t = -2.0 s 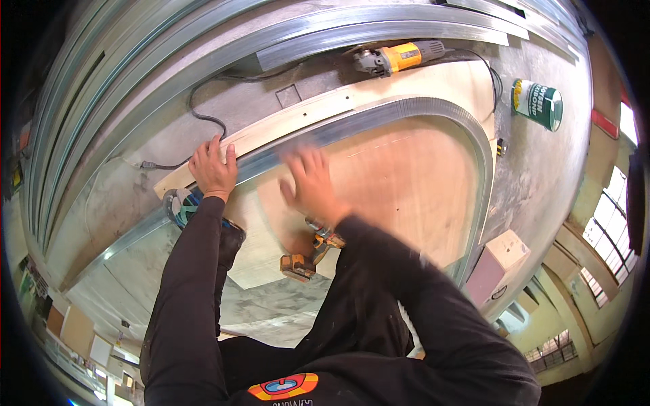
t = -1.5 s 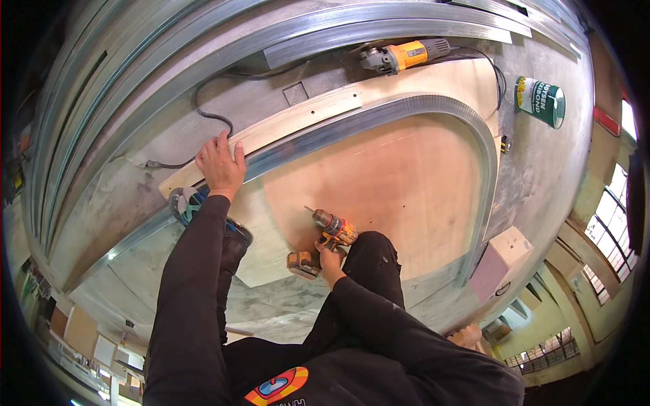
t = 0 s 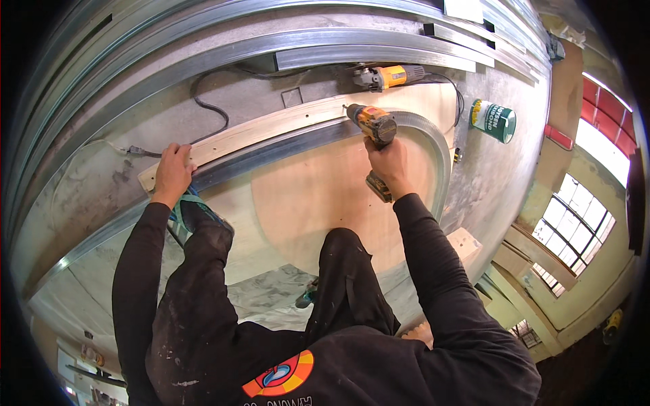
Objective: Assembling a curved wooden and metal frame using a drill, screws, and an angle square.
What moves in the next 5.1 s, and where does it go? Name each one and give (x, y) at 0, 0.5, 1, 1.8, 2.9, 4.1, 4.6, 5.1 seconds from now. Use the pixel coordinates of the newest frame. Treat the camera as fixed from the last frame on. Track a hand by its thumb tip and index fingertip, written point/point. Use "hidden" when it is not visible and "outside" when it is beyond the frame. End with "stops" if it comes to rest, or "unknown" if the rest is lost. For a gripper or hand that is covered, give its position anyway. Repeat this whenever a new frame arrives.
orange and black cordless drill: (375, 128) (380, 123) (381, 123) (379, 163) (303, 160) (157, 205) (140, 212) (137, 212)
left hand: (192, 167)/(189, 147) (192, 167)/(189, 146) (193, 166)/(190, 147) (206, 157)/(203, 138) (200, 159)/(197, 142) (154, 174)/(152, 168) (156, 176)/(155, 167) (159, 173)/(159, 163)
right hand: (368, 139)/(374, 139) (375, 138)/(377, 132) (378, 137)/(380, 131) (369, 175)/(371, 168) (311, 174)/(310, 163) (186, 198)/(185, 187) (163, 202)/(167, 196) (160, 191)/(167, 187)

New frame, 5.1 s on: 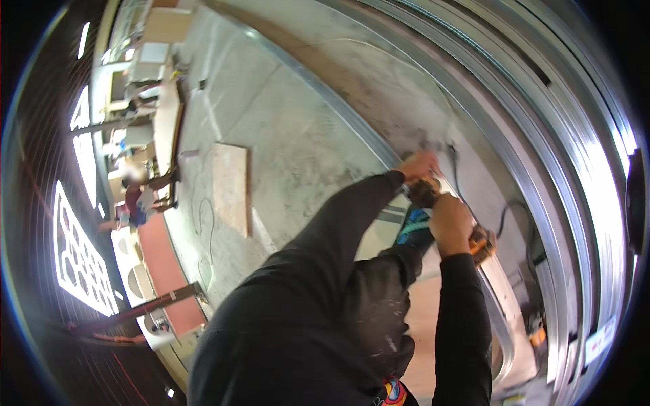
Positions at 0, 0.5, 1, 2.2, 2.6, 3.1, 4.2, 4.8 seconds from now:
orange and black cordless drill: (429, 196) (428, 192) (418, 201) (490, 330) (494, 331) (497, 330) (449, 337) (445, 327)
left hand: (433, 179)/(442, 177) (428, 180)/(433, 178) (435, 194)/(437, 187) (451, 179)/(451, 187) (443, 173)/(443, 180) (455, 180)/(454, 188) (504, 293)/(510, 289) (514, 279)/(507, 275)
right hand: (440, 205)/(442, 209) (442, 204)/(443, 202) (439, 222)/(441, 220) (478, 327)/(485, 326) (479, 326)/(481, 328) (480, 331)/(484, 328) (435, 341)/(454, 340) (495, 316)/(495, 321)

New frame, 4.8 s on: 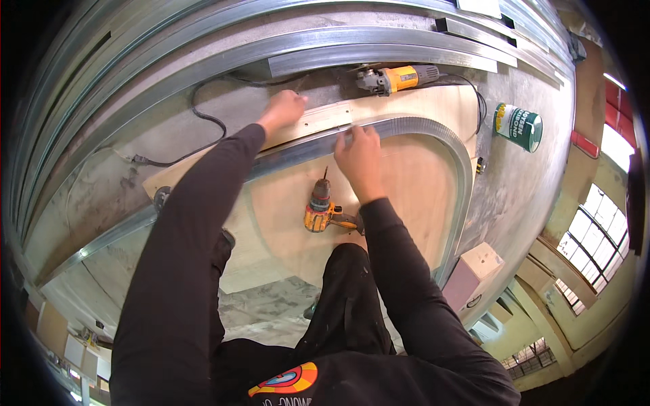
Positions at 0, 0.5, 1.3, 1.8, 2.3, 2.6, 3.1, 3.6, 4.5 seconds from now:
orange and black cordless drill: (323, 211) (323, 211) (323, 211) (323, 211) (323, 211) (323, 211) (323, 211) (323, 211) (354, 200)
long pale wooden strip: (274, 136) (266, 137) (259, 143) (261, 143) (261, 142) (265, 140) (258, 142) stops
left hand: (304, 101)/(298, 109) (255, 134)/(250, 127) (257, 146)/(249, 141) (257, 147)/(249, 141) (257, 145)/(249, 142) (264, 143)/(258, 138) (289, 149)/(290, 155) (277, 146)/(281, 154) (312, 122)/(315, 132)
right hand: (337, 138)/(347, 138) (345, 118)/(351, 120) (322, 125)/(320, 110) (319, 127)/(319, 110) (321, 128)/(323, 113) (328, 127)/(330, 109) (296, 164)/(297, 145) (342, 223)/(345, 200) (338, 219)/(346, 202)

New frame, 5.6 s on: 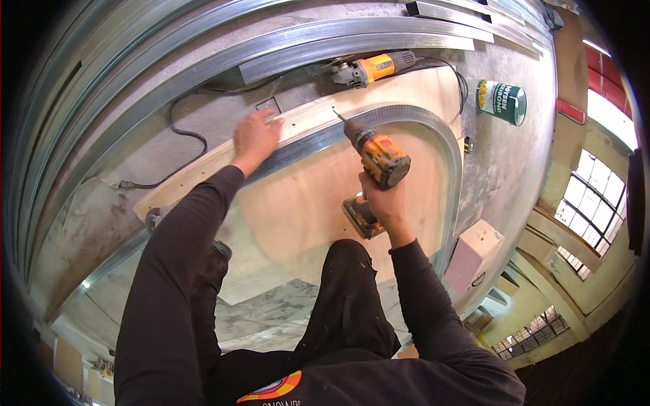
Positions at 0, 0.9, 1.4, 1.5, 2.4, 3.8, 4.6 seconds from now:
orange and black cordless drill: (378, 162) (377, 131) (374, 131) (375, 130) (364, 127) (266, 222) (252, 207)
small dark screw: hidden hidden hidden hidden hidden (207, 210) (207, 179)
left hand: (281, 121)/(272, 115) (273, 134)/(264, 131) (273, 134)/(265, 133) (274, 134)/(266, 132) (269, 128)/(261, 128) (200, 207)/(208, 209) (171, 178)/(171, 179)
right hand: (363, 173)/(366, 166) (373, 150)/(373, 142) (375, 149)/(374, 138) (375, 148)/(375, 136) (373, 148)/(375, 140) (271, 249)/(269, 234) (263, 221)/(257, 208)

